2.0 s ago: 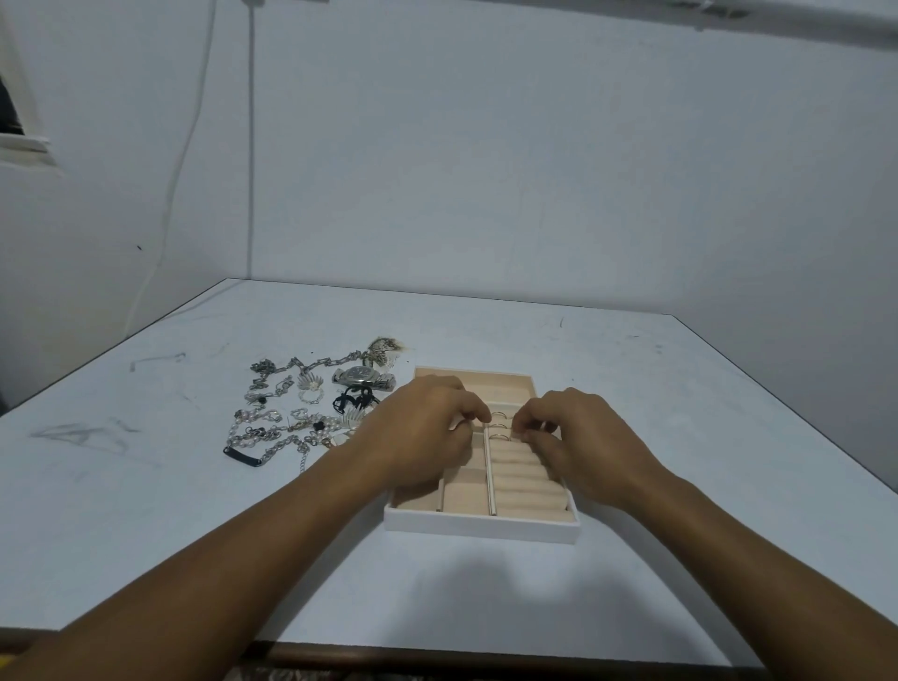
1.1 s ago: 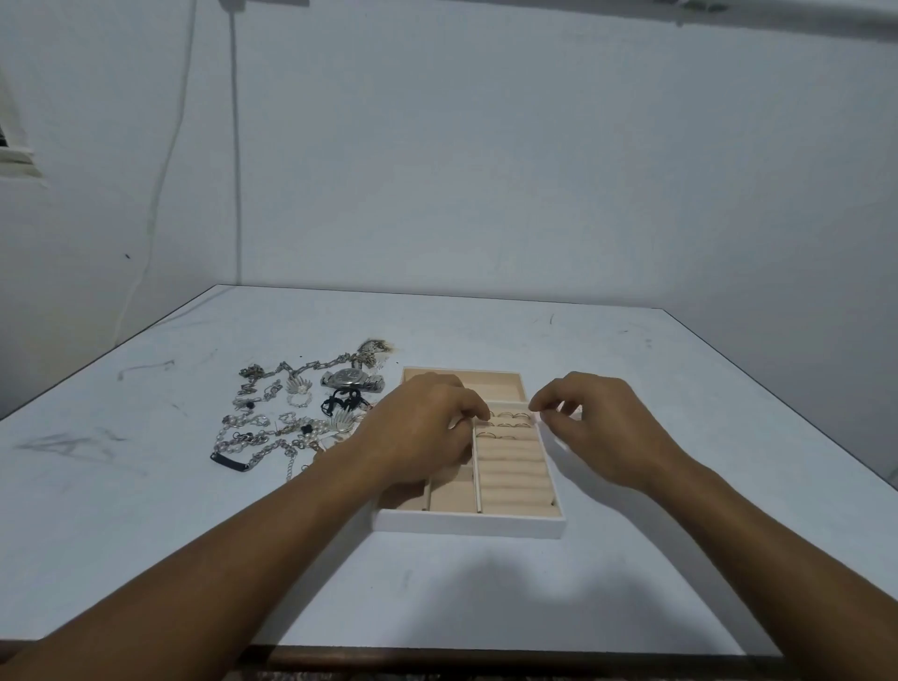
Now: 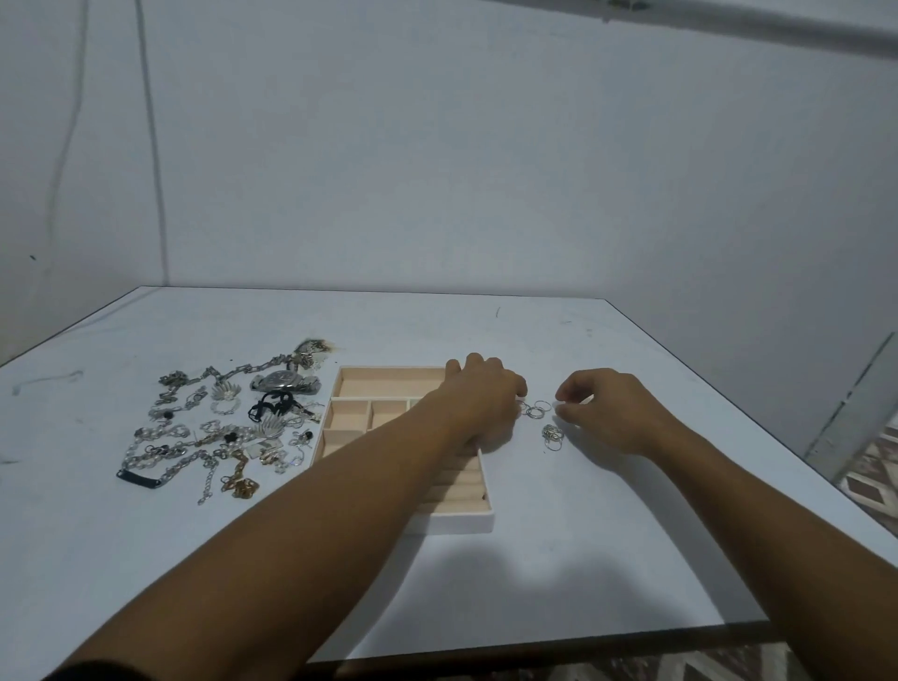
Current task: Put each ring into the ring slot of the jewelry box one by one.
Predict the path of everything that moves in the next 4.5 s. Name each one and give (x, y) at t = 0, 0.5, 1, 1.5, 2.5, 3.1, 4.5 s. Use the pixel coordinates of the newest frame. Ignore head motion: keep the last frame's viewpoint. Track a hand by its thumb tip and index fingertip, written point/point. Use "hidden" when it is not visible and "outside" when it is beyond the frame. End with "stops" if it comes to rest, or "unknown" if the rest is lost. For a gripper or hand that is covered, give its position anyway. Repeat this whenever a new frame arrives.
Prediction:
small silver ring: (535, 413) (528, 410) (508, 407) (485, 403) (405, 415) (408, 426) (411, 426)
thin silver ring: (543, 406) (540, 404) (538, 402) (512, 405) (452, 421) stops
left hand: (519, 403)/(524, 390) (521, 402)/(522, 396) (521, 397)/(511, 394) (494, 383)/(490, 381) (401, 400)/(414, 400) (401, 411)/(415, 414) (409, 411)/(418, 413)
right hand: (561, 406)/(557, 405) (536, 407)/(543, 415) (545, 400)/(551, 404) (526, 391)/(529, 397) (474, 415)/(456, 418) stops

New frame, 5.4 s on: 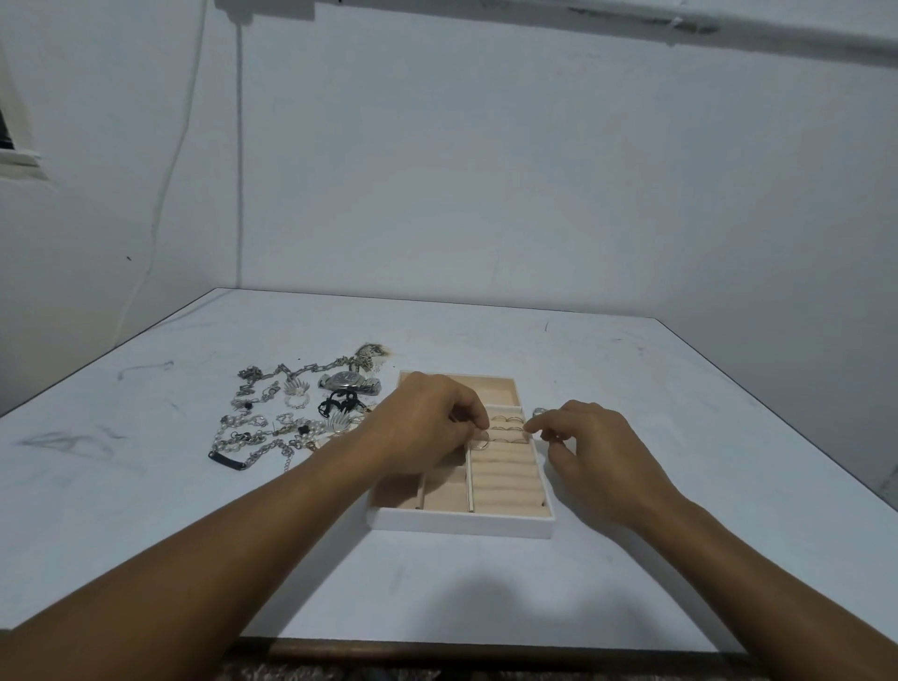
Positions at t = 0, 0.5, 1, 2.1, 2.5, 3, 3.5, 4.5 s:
thin wire ring: hidden hidden hidden hidden hidden hidden (568, 403) (527, 385)
thin silver band ring: hidden hidden hidden (590, 433) (590, 433) (590, 433) (590, 433) (564, 423)
left hand: (487, 430)/(486, 429) (482, 434)/(489, 433) (479, 431)/(499, 440) (577, 415)/(573, 407) (575, 418)/(563, 403) (577, 408)/(581, 409) (560, 386)/(572, 389) (517, 370)/(530, 374)
right hand: (558, 437)/(521, 427) (554, 436)/(524, 430) (559, 432)/(533, 424) (595, 415)/(597, 421) (591, 417)/(604, 421) (599, 416)/(604, 411) (602, 419)/(598, 421) (561, 415)/(579, 415)

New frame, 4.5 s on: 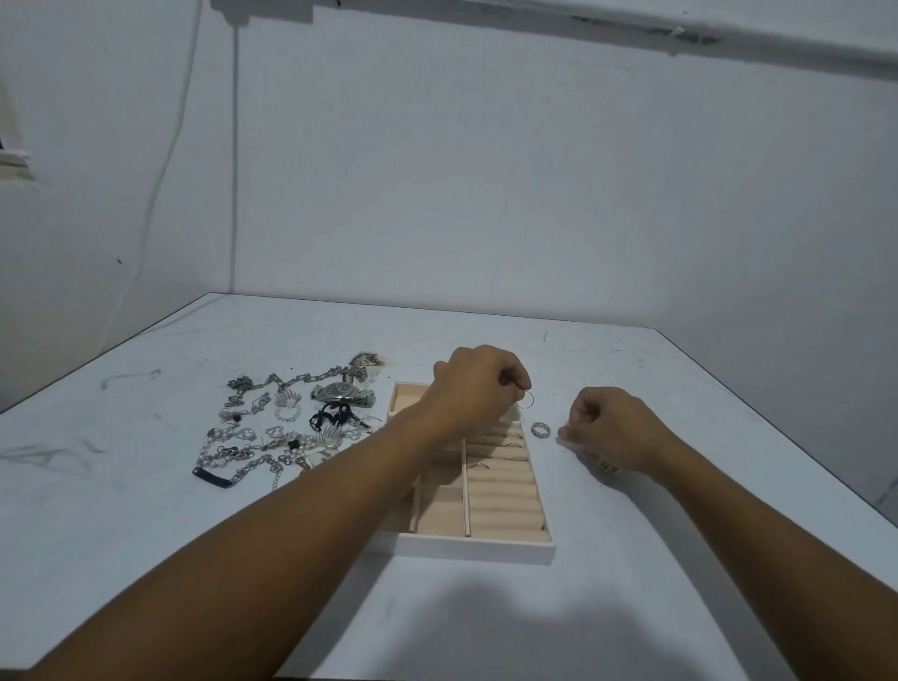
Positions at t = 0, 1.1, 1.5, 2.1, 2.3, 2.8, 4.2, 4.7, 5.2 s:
thin wire ring: (526, 400) (493, 448) (499, 458) (502, 466) stops
thin silver band ring: (564, 440) (527, 449) (524, 458) (525, 465) (523, 466) (521, 465) hidden hidden hidden
left hand: (516, 384)/(529, 389) (492, 437)/(498, 439) (504, 447)/(505, 448) (494, 449)/(511, 452) (496, 455)/(514, 453) (489, 445)/(508, 442) (516, 441)/(529, 439) (555, 429)/(554, 424) (536, 438)/(540, 439)
right hand: (561, 431)/(580, 432) (534, 437)/(530, 440) (528, 448)/(526, 452) (532, 455)/(526, 457) (531, 456)/(524, 460) (530, 450)/(522, 457) (588, 435)/(561, 434) (627, 450)/(610, 451) (615, 461)/(598, 461)

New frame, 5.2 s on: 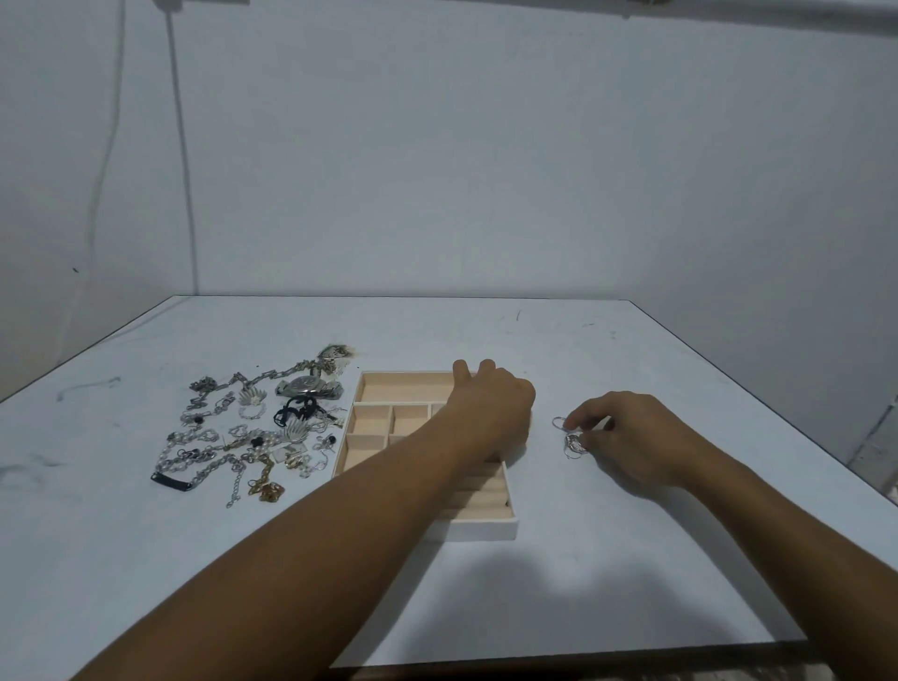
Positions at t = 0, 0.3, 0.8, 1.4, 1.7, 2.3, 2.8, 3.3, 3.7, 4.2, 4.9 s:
wide patterned ring: hidden hidden hidden (538, 411) (521, 407) (470, 410) (449, 443) (454, 463) stops
large ornate ring: (574, 440) (575, 442) (571, 433) (568, 426) (565, 426) (536, 409) (487, 438) (497, 441) (502, 440) (498, 443) (496, 452)
left hand: (504, 416)/(508, 417) (505, 415)/(515, 407) (517, 415)/(526, 404) (525, 399)/(545, 390) (520, 397)/(522, 390) (472, 395)/(458, 398) (454, 426)/(441, 428) (465, 441)/(453, 437) (461, 439)/(450, 448) (455, 445)/(445, 437) (456, 446)/(453, 447)
right hand: (582, 433)/(566, 435) (588, 435)/(585, 445) (574, 427)/(576, 432) (576, 419)/(551, 418) (574, 416)/(562, 424) (533, 397)/(531, 403) (483, 412)/(480, 421) (496, 415)/(490, 426) (500, 414)/(497, 426) (496, 418)/(491, 428) (494, 427)/(489, 437)

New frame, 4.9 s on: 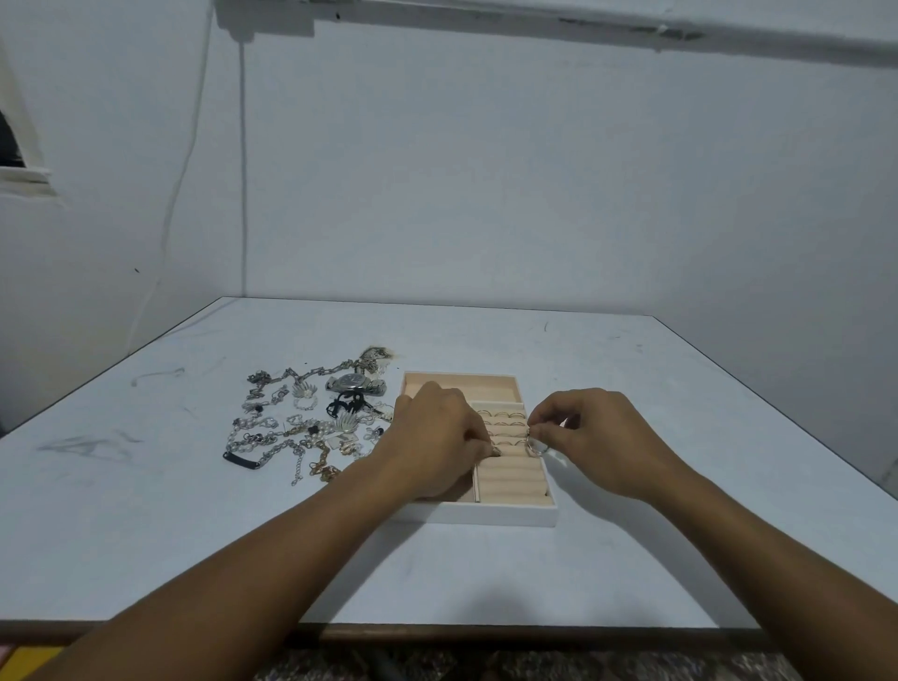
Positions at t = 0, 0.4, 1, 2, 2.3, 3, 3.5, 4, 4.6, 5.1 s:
thin pale ring: (594, 450) (594, 450) (594, 450) (594, 450) (594, 450) (596, 453) (598, 453) (601, 434) (493, 438) (484, 453)
large thin hoop ring: (615, 482) (615, 482) (615, 482) (615, 482) (615, 482) (614, 483) (616, 479) (617, 478) (547, 457) (530, 458)
left hand: (499, 440)/(495, 441) (499, 438)/(493, 438) (467, 421)/(477, 423) (502, 420)/(512, 422) (572, 428)/(565, 422) (601, 445)/(591, 441) (596, 441)/(596, 436) (594, 426)/(597, 424) (498, 437)/(489, 429) (482, 445)/(488, 445)
right hand: (535, 424)/(530, 433) (532, 427)/(526, 434) (527, 430)/(518, 431) (557, 446)/(537, 437) (638, 455)/(627, 448) (609, 470)/(617, 480) (613, 471)/(625, 476) (631, 468)/(620, 476) (565, 449)/(552, 453) (535, 444)/(526, 448)

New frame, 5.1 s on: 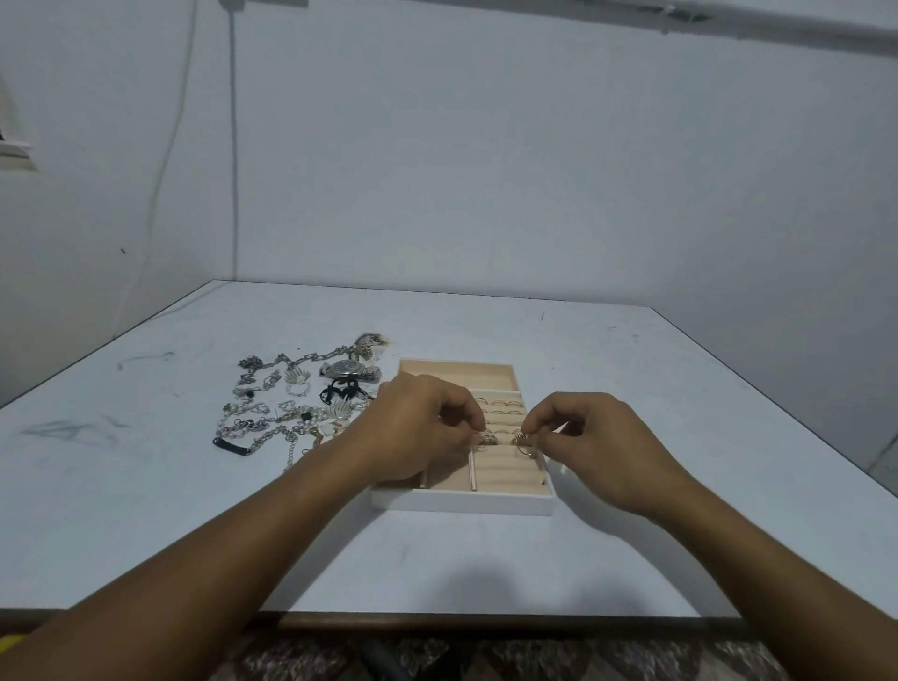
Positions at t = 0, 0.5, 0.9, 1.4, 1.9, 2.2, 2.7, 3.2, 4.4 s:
left hand: (478, 433)/(485, 433) (487, 440)/(484, 436) (497, 434)/(493, 432) (482, 438)/(499, 437) (481, 448)/(497, 446) (474, 431)/(489, 429) (479, 432)/(477, 434) (486, 432)/(484, 431) (575, 409)/(564, 407)
right hand: (533, 433)/(524, 437) (533, 437)/(521, 444) (534, 439)/(522, 446) (532, 444)/(521, 450) (537, 441)/(523, 448) (535, 436)/(520, 445) (546, 440)/(514, 440) (556, 449)/(513, 446) (584, 409)/(592, 413)

